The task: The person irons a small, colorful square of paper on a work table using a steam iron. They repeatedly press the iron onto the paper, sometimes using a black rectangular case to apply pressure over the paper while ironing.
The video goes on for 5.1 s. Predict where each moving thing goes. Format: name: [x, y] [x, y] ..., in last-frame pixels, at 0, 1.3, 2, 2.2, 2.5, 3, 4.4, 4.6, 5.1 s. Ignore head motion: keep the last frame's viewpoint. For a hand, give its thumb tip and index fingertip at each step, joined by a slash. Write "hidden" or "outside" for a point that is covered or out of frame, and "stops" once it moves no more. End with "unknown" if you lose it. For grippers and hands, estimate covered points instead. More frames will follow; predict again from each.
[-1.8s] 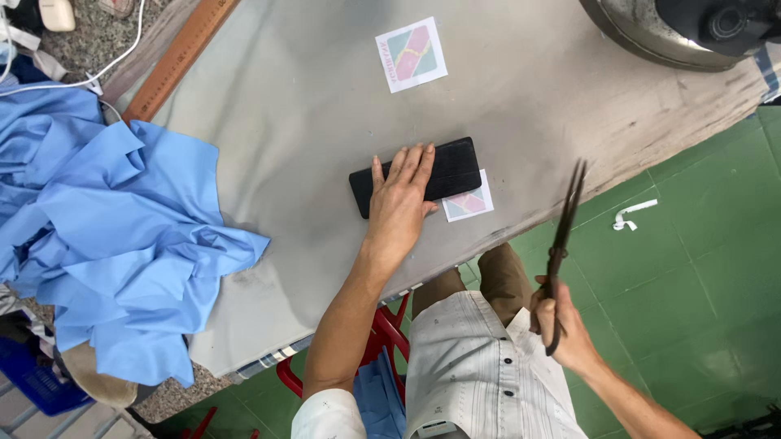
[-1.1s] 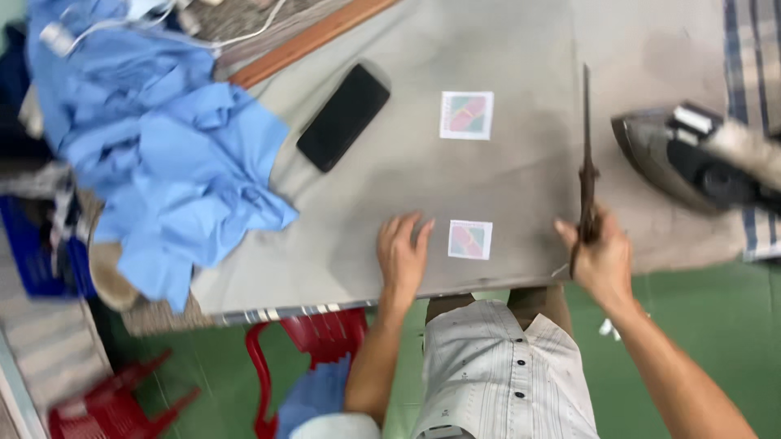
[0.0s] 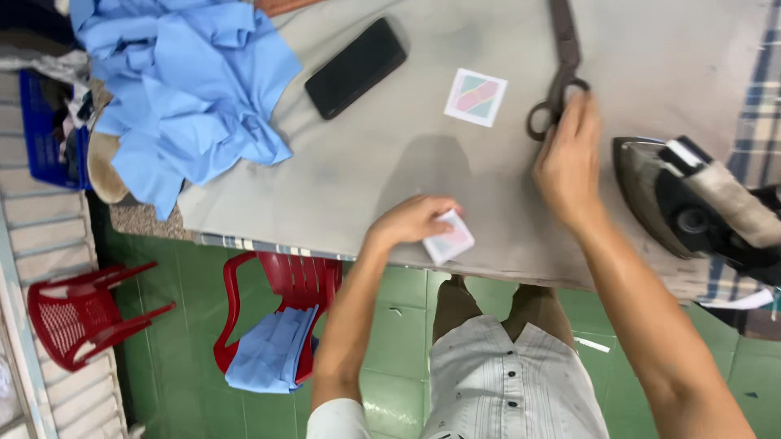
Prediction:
large dark scissors: [566, 63] [485, 297] [564, 114] [567, 89] [558, 89] stops
small colorful paper square: [448, 238] [431, 215] [439, 217] [441, 216] [447, 216] [448, 230] [458, 240] [459, 229] [455, 226]
left hand: [451, 229]/[458, 218] [427, 218]/[407, 187] [442, 246]/[429, 217] [409, 218]/[407, 204] [443, 210]/[433, 182] [446, 236]/[441, 228] [448, 227]/[452, 225] [454, 218]/[452, 211] [448, 203]/[453, 204]
right hand: [557, 130]/[575, 92] [499, 338]/[496, 328] [562, 174]/[573, 152] [574, 144]/[574, 110] [541, 185]/[546, 167] [453, 241]/[450, 228] [469, 251]/[473, 230] [488, 226]/[490, 210] [476, 217]/[476, 215]

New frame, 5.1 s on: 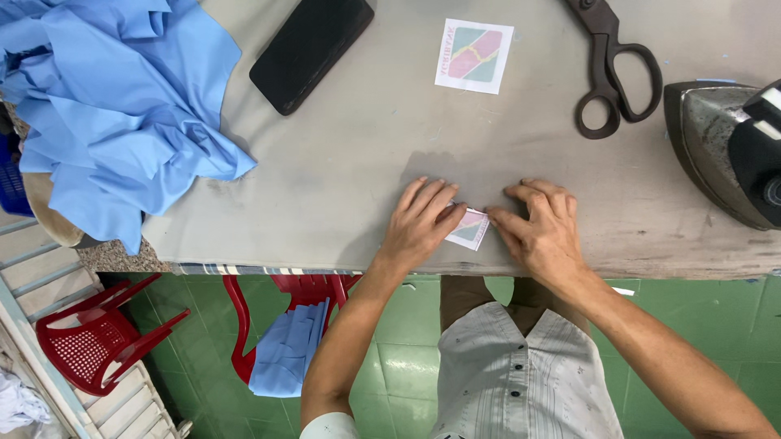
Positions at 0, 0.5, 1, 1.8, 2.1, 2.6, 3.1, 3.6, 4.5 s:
steam iron: [735, 151] [735, 151] [735, 151] [669, 198] [680, 150] stops
left hand: [458, 203]/[465, 205] [460, 227]/[470, 207] [497, 255]/[483, 211] [500, 263]/[482, 215] [502, 260]/[485, 214] [497, 249]/[492, 207] [492, 245]/[489, 204] stops
right hand: [494, 215]/[494, 213] [508, 223]/[490, 218] [573, 231]/[568, 207] [650, 210]/[690, 173] [618, 191]/[633, 181] [497, 254]/[496, 217] [496, 249]/[496, 211] [496, 244]/[495, 210] [500, 244]/[499, 209]

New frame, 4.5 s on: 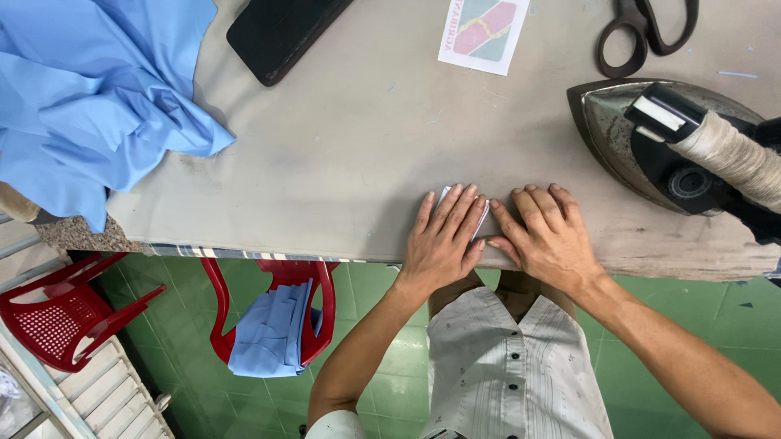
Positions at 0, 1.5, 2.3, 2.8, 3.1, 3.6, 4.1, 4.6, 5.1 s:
steam iron: [681, 146] [663, 169] [586, 235] [581, 235] [580, 234] [575, 232] [573, 232] [565, 226] [561, 230]
left hand: [484, 238]/[486, 198] [479, 242]/[483, 205] [481, 240]/[483, 202] [479, 237]/[474, 198] [479, 237]/[475, 198] [479, 238]/[475, 197] [475, 236]/[467, 196] [461, 239]/[446, 199] [461, 234]/[447, 197]
right hand: [492, 239]/[492, 203] [659, 189]/[697, 137] [561, 266]/[579, 226] [550, 269]/[578, 228] [555, 267]/[576, 227] [545, 266]/[571, 223] [543, 267]/[568, 223] [538, 254]/[563, 220] [525, 264]/[563, 228]

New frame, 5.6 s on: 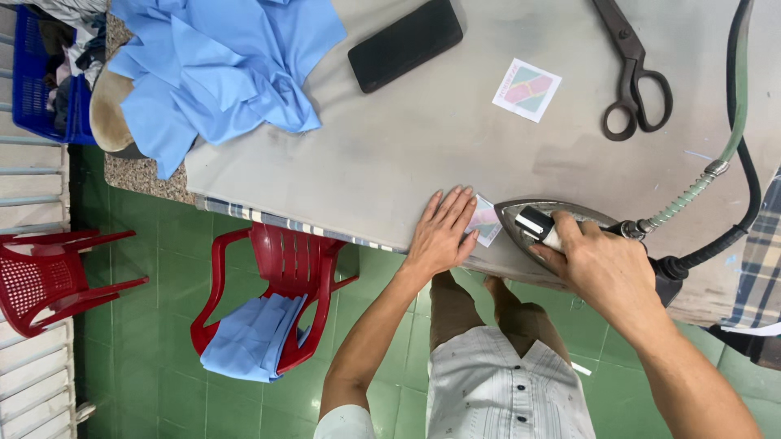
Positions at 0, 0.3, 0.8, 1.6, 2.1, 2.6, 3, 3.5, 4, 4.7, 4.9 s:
right hand: [534, 249]/[571, 230] [534, 250]/[568, 224] [532, 259]/[559, 207] [477, 186]/[493, 169] [476, 186]/[489, 168] [481, 186]/[493, 165] [479, 194]/[493, 163] [474, 188]/[487, 158] [477, 183]/[487, 158] [534, 248]/[561, 214] [532, 243]/[562, 217]

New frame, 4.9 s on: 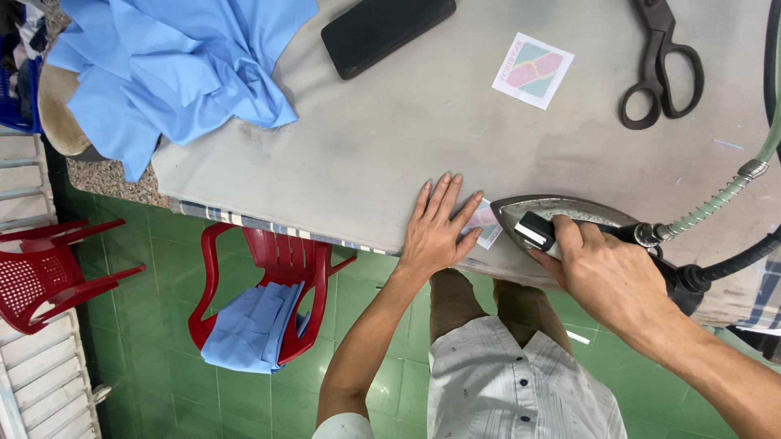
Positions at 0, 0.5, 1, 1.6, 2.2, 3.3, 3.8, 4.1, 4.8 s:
steam iron: [571, 238] [566, 231] [564, 232] [557, 227] [556, 227] [557, 226] [556, 226] [555, 226] [551, 221]
left hand: [480, 226]/[481, 193] [477, 231]/[470, 197] [483, 232]/[473, 196] [482, 231]/[472, 195] [480, 231]/[480, 196] [478, 226]/[474, 194] [479, 226]/[477, 196] [479, 225]/[473, 196] [457, 200]/[452, 170]
right hand: [534, 255]/[568, 225] [527, 248]/[563, 221] [526, 247]/[563, 223] [521, 242]/[557, 218] [519, 240]/[555, 217] [526, 243]/[557, 211] [527, 237]/[558, 223] [524, 238]/[555, 216] [518, 239]/[548, 199]

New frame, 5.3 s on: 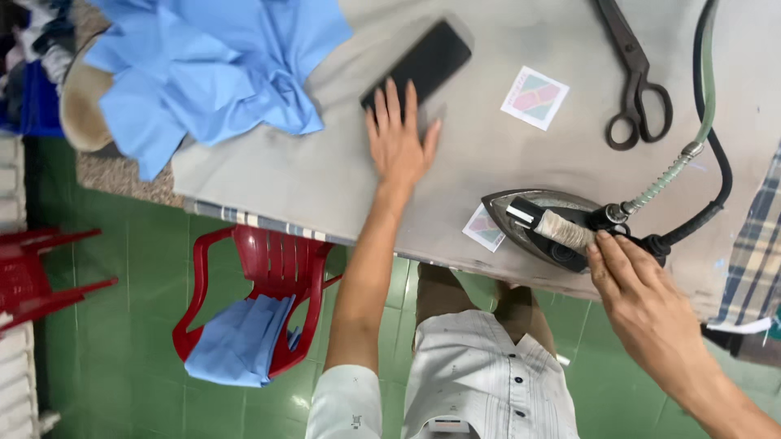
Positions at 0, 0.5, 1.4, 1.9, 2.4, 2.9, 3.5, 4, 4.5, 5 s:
black rectangular case: [417, 67] [406, 152] [391, 142] [410, 126] [413, 111] [415, 123] [426, 137] [408, 142] [385, 141] [404, 148]
left hand: [437, 121]/[409, 83] [419, 175]/[395, 152] [409, 156]/[392, 126] [416, 154]/[400, 121] [424, 146]/[418, 106] [430, 156]/[425, 116] [442, 163]/[431, 126] [425, 175]/[414, 135] [407, 167]/[385, 131] [414, 179]/[407, 139]
right hand: [625, 291]/[593, 247] [529, 232]/[559, 217] [531, 232]/[554, 208] [536, 235]/[556, 219] [543, 240]/[555, 216] [542, 238]/[555, 217] [539, 237]/[553, 214] stops

